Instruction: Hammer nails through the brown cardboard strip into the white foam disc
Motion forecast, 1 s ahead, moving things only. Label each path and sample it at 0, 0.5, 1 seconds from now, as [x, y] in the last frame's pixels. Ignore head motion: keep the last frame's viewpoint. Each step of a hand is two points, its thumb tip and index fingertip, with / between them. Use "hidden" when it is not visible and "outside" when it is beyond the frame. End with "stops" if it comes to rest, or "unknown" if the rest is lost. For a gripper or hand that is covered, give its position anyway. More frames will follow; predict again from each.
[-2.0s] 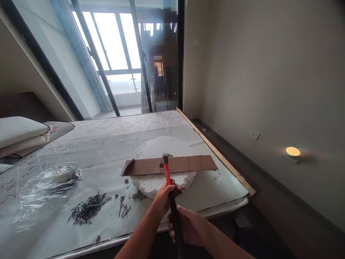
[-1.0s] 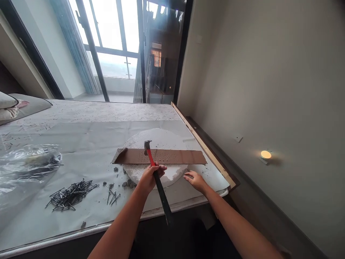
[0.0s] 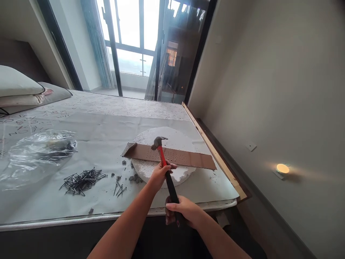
red and black claw hammer: [168, 178] [172, 172] [177, 169]
left hand: [171, 166]/[169, 164] [165, 166]/[165, 165] [115, 192]/[113, 195]
right hand: [167, 204]/[169, 205] [168, 200]/[176, 201] [178, 192]/[182, 199]

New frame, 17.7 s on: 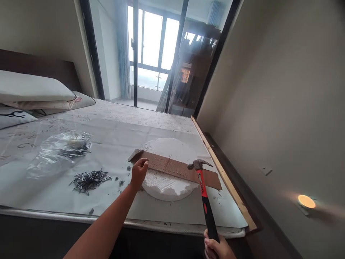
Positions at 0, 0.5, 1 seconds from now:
red and black claw hammer: [205, 200] [212, 210] [218, 212]
left hand: [147, 163]/[149, 162] [122, 197]/[119, 199] [123, 196]/[122, 195]
right hand: [204, 236]/[206, 241] [210, 247]/[211, 252] [216, 244]/[218, 248]

